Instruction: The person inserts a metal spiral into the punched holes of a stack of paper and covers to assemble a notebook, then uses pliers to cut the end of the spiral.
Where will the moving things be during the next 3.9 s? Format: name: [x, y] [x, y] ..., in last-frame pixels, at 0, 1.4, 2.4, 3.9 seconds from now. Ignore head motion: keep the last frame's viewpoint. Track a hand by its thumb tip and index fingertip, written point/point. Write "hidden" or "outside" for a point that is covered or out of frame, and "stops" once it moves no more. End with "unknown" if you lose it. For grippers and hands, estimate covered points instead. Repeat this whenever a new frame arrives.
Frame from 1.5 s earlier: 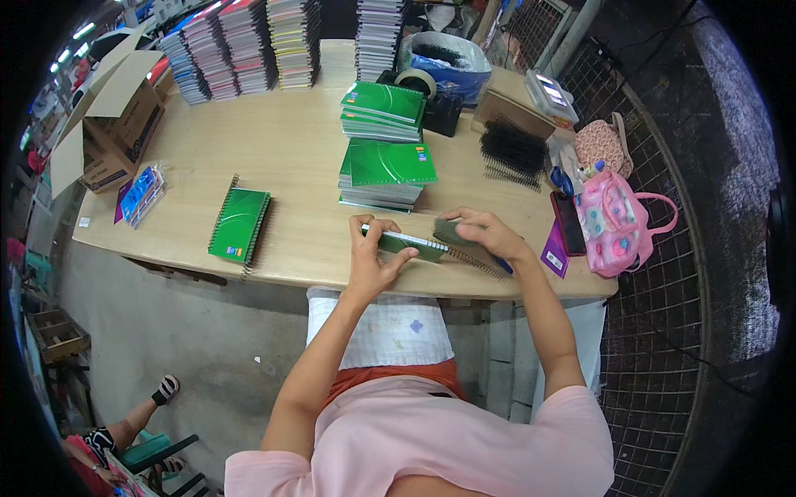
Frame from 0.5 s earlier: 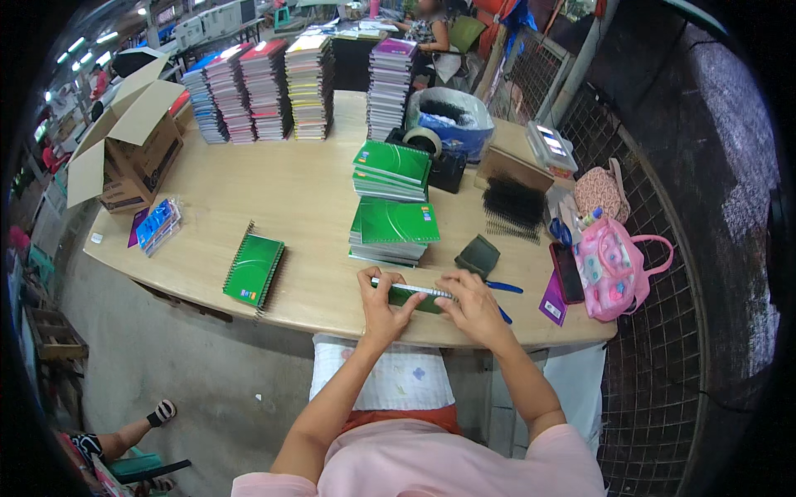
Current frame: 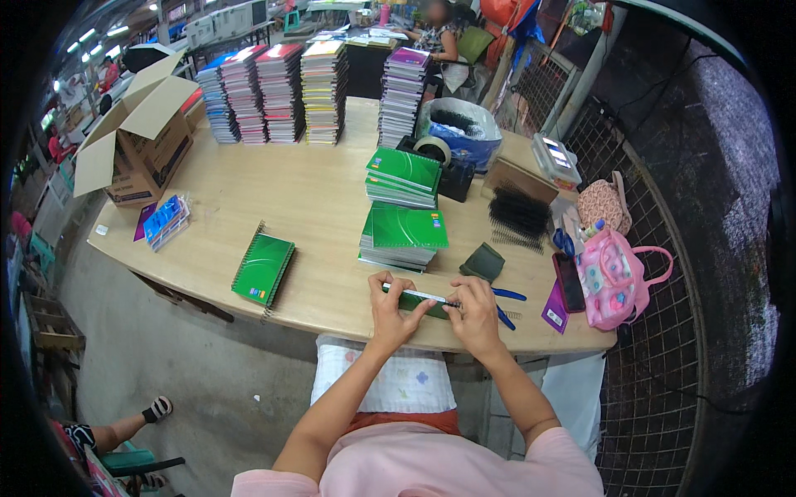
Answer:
dark green rubber pad: [483, 262] [483, 262] [483, 268] [441, 291]
black metal spiral: [473, 308] [453, 303] [469, 312] [456, 313]
left hand: [432, 303]/[410, 290] [423, 299]/[401, 288] [429, 304]/[407, 294] [411, 295]/[409, 287]
right hand: [447, 309]/[450, 295] [507, 295]/[493, 277] [482, 282]/[480, 254] [450, 297]/[439, 293]

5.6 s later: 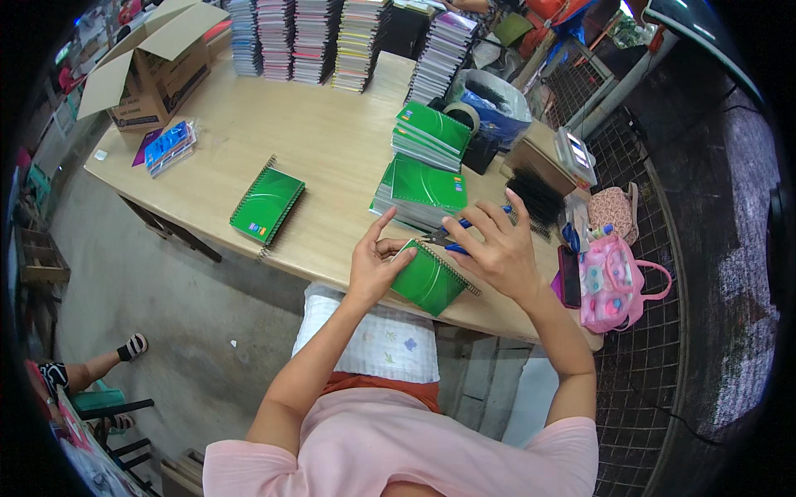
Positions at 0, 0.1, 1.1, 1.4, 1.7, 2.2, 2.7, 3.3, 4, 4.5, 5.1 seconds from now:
green notebook: [429, 278] [427, 279] [261, 213] [271, 218] [275, 208] [266, 201] stops
green notebook: [429, 185] [429, 185] [429, 185] [429, 185] [429, 185] [429, 185] [451, 189] [441, 184] [414, 259] stops
blue-handled pliers: [449, 237] [446, 238] [513, 266] [487, 274] [481, 272] [503, 276] stops
black metal spiral: [446, 266] [444, 266] [271, 199] [279, 211] [284, 220] [271, 239] [281, 214] stops
black metal spiral: hidden hidden hidden hidden hidden hidden hidden [519, 216] [458, 260] [475, 265] [465, 268]
left hand: [415, 251]/[392, 209] [413, 251]/[390, 209] [244, 177]/[251, 159] [302, 187]/[307, 189] [293, 158]/[305, 136] [261, 189]/[262, 169] [430, 205]/[460, 202] [463, 173]/[480, 172] [408, 253]/[403, 239] [426, 261]/[403, 242] [428, 262]/[405, 246]
right hand: [454, 252]/[453, 224] [453, 247]/[449, 224] [504, 273]/[511, 254] [486, 284]/[494, 265] [470, 282]/[483, 256] [280, 173]/[314, 173] [494, 225]/[491, 220] [536, 216]/[536, 207] [440, 263]/[447, 245] [462, 265]/[459, 255] [450, 273]/[453, 256]

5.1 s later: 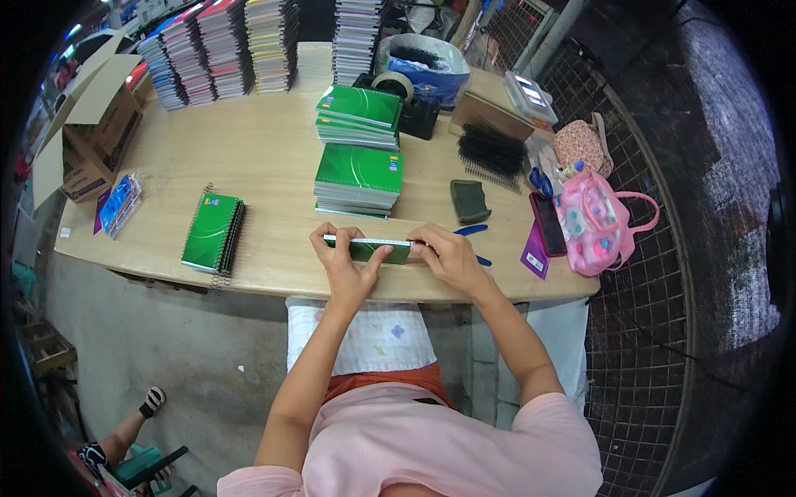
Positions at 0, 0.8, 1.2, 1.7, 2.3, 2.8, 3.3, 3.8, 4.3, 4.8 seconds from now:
green notebook: [373, 250] [381, 258] [386, 257] [399, 262] [406, 268] [408, 272] [401, 279] [391, 285] [352, 279] [201, 224]
blue-handled pliers: [471, 240] [471, 240] [471, 240] [471, 240] [471, 240] [471, 240] [426, 243] [380, 249] [404, 246] [471, 273]
dark green rubber pad: [469, 201] [425, 248] [420, 247] [425, 236] [404, 243] [449, 197] stops
black metal spiral: [427, 245] [442, 272] [445, 273] [433, 265] [420, 271] [422, 259] [418, 264] [406, 269] [369, 267] [188, 205]
left hand: [387, 247]/[358, 237] [400, 264]/[365, 241] [402, 264]/[367, 240] [411, 266]/[374, 237] [377, 252]/[372, 235] [380, 251]/[363, 210] [380, 256]/[358, 214] [372, 257]/[351, 214] [325, 247]/[331, 232] [173, 245]/[168, 233]
right hand: [413, 254]/[411, 236] [434, 241]/[423, 245] [418, 238]/[426, 238] [423, 216]/[432, 241] [406, 230]/[418, 240] [457, 214]/[475, 182] [435, 250]/[434, 217] [415, 238]/[396, 227] [430, 242]/[430, 223] [479, 271]/[480, 264]

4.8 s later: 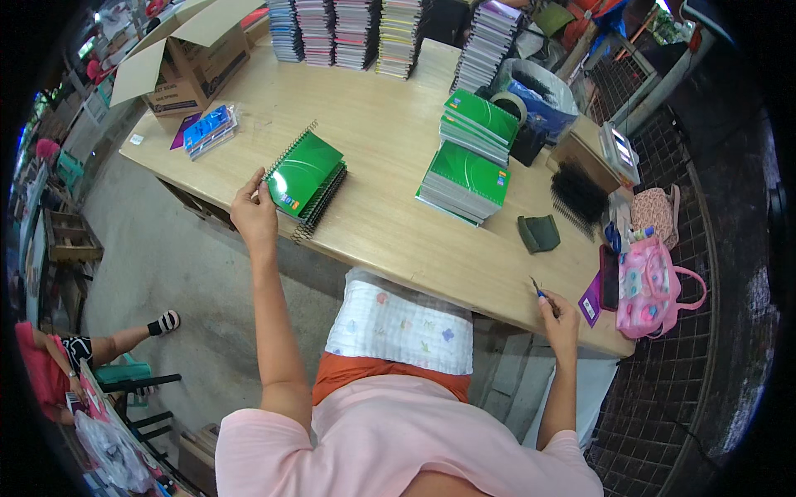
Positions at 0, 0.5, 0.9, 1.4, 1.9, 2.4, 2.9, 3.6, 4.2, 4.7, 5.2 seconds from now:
green notebook: [470, 173] [470, 173] [469, 186] [518, 173] [452, 246] [451, 245] [455, 244] [460, 249] [472, 258] [481, 263] [478, 275]
blue-handled pliers: [545, 298] [538, 270] [564, 279] stops
dark green rubber pad: [539, 232] [539, 232] [539, 232] [539, 232] [539, 232] [539, 232] [539, 232] [533, 226] [521, 256] [495, 252] [489, 252]
black metal spiral: [289, 152] [293, 168] stops
black metal spiral: hidden hidden [564, 212] [570, 220] [511, 259] [507, 257] [506, 254] [518, 266] [518, 288] [502, 279] [487, 276]
left hand: [263, 183]/[261, 171] [286, 182]/[280, 162] [488, 191]/[506, 203] [514, 149]/[557, 157] [435, 241]/[440, 220] [454, 242]/[436, 224] [457, 243]/[438, 224] [469, 255]/[448, 230] [481, 266]/[459, 234] [480, 266]/[467, 230] [456, 252]/[453, 220]
right hand: [541, 302]/[543, 295] [544, 281]/[554, 268] [568, 222]/[570, 214] [586, 223]/[583, 214] [504, 256]/[500, 246] [500, 255]/[494, 246] [495, 257]/[498, 252] [528, 232]/[535, 220] [516, 253]/[500, 249] [499, 250]/[493, 248] [500, 242]/[488, 241]

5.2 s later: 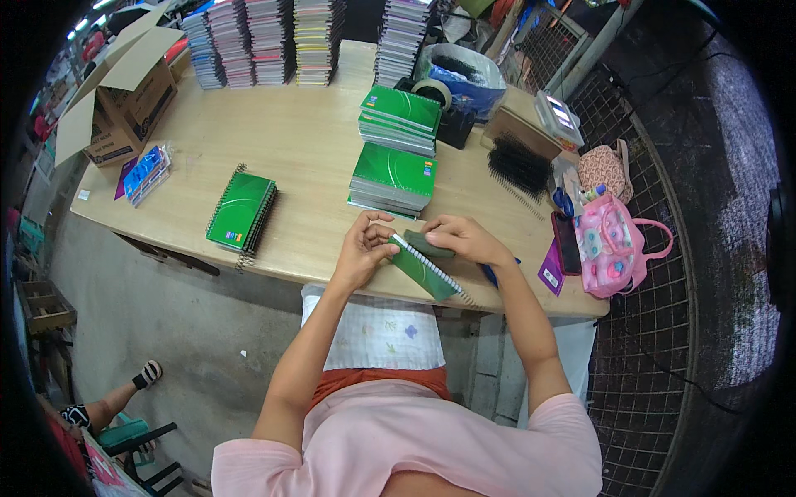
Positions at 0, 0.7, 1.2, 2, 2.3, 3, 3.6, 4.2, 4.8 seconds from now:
green notebook: [423, 268] [428, 268] [419, 270] [353, 232] [240, 221] [240, 204] stops
green notebook: [396, 169] [396, 169] [396, 169] [396, 169] [396, 169] [408, 185] [434, 158] [387, 253] [393, 251]
blue-handled pliers: [491, 271] [491, 271] [467, 251] [479, 243] [487, 261] [523, 254] stops
dark green rubber pad: [428, 244] [475, 214] stops
black metal spiral: [434, 267] [444, 255] [435, 256] [367, 218] [254, 227] hidden hidden [258, 220] [258, 220]
black metal spiral: hidden hidden hidden hidden hidden [511, 188] [521, 188] [455, 247] [444, 252]
left hand: [398, 249]/[389, 218] [408, 248]/[396, 206] [400, 249]/[379, 206] [318, 226]/[313, 195] [249, 170]/[255, 168] [406, 189]/[427, 188] [439, 133]/[476, 132] [383, 250]/[371, 239] [392, 248]/[379, 239]
right hand: [439, 231]/[428, 231] [473, 221]/[485, 205] [468, 261]/[475, 230] [477, 246]/[479, 220] [493, 262]/[496, 241] [512, 204]/[514, 198] [519, 187]/[519, 180] [443, 248]/[438, 238] [434, 254]/[435, 244]

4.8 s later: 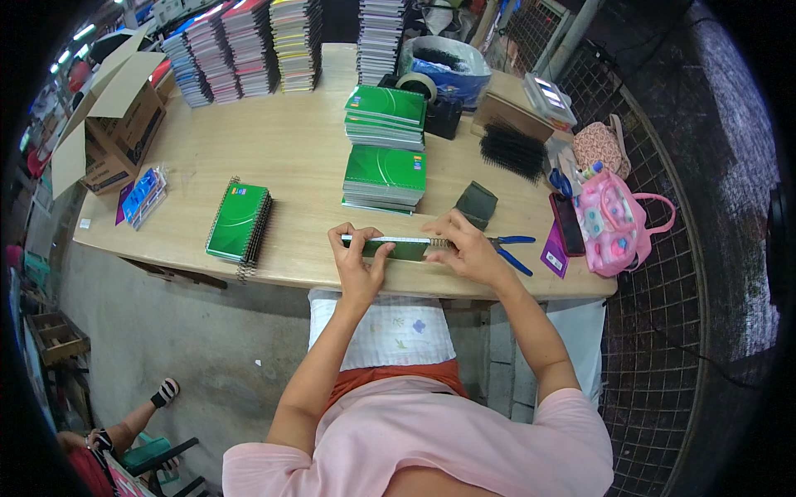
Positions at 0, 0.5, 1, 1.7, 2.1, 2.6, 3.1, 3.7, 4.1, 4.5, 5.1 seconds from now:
green notebook: [392, 247] [394, 250] [408, 251] [423, 255] [419, 256] [431, 265] [414, 261] [406, 273] [397, 258] [230, 214] [236, 220]
blue-handled pliers: [507, 250] [507, 250] [507, 250] [507, 250] [507, 250] [507, 250] [512, 244] [376, 234] [411, 230] [523, 236] [518, 247]
dark green rubber pad: [475, 204] [470, 205] [456, 249] [438, 231] [426, 242] [435, 222] [470, 208] stops
black metal spiral: [443, 244] [455, 252] [466, 267] [453, 261] [436, 264] [444, 258] [424, 245] [417, 258] [406, 239] [211, 202] [218, 212]
left hand: [391, 245]/[377, 237] [401, 251]/[380, 238] [422, 256]/[389, 233] [429, 261]/[398, 233] [395, 247]/[377, 213] [405, 250]/[390, 212] [388, 244]/[363, 204] [380, 247]/[351, 204] [363, 235]/[344, 202] [203, 233]/[197, 219] [393, 191]/[413, 183]
right hand: [433, 246]/[434, 237] [452, 227]/[453, 203] [450, 248]/[442, 238] [434, 236]/[435, 234] [439, 226]/[435, 235] [440, 227]/[442, 220] [498, 253]/[511, 233] [404, 230]/[402, 213] [412, 238]/[428, 221] [510, 238]/[522, 235] [513, 184]/[514, 176]

